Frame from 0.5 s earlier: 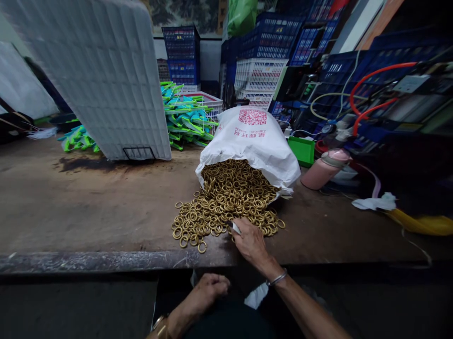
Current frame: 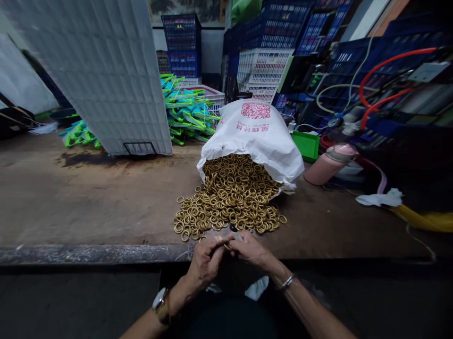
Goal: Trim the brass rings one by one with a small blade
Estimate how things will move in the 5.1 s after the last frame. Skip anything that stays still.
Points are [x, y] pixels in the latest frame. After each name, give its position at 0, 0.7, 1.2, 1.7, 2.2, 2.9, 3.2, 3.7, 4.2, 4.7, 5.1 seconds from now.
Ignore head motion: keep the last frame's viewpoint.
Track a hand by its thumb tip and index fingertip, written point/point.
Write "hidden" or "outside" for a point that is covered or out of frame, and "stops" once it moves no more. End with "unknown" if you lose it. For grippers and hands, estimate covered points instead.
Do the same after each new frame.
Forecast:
small blade with white-wrapped handle: [236, 234] [235, 234] [228, 245] [238, 236] [231, 228] [236, 230] [234, 236] [238, 243] [241, 247] [232, 257] [248, 234]
brass ring: [226, 246] [224, 244] [221, 247] [225, 254] hidden hidden hidden hidden hidden hidden [216, 281]
brass ring: hidden hidden hidden hidden hidden [223, 238] [224, 247] [225, 258] [228, 261] [227, 259] [222, 264]
left hand: [223, 247]/[232, 239] [225, 241]/[224, 250] [223, 242]/[221, 248] [224, 256]/[225, 264] [214, 245]/[217, 250] [224, 236]/[220, 244] [225, 244]/[222, 244] [226, 262]/[230, 262] [229, 262]/[227, 270] [227, 259]/[226, 271] [225, 256]/[229, 266]
right hand: [228, 245]/[225, 251] [227, 235]/[228, 246] [235, 251]/[227, 248] [245, 241]/[237, 236] [237, 231]/[232, 228] [226, 231]/[227, 237] [225, 238]/[226, 245] [226, 247]/[226, 255] [231, 250]/[231, 262] [238, 261]/[230, 260] [247, 237]/[247, 234]

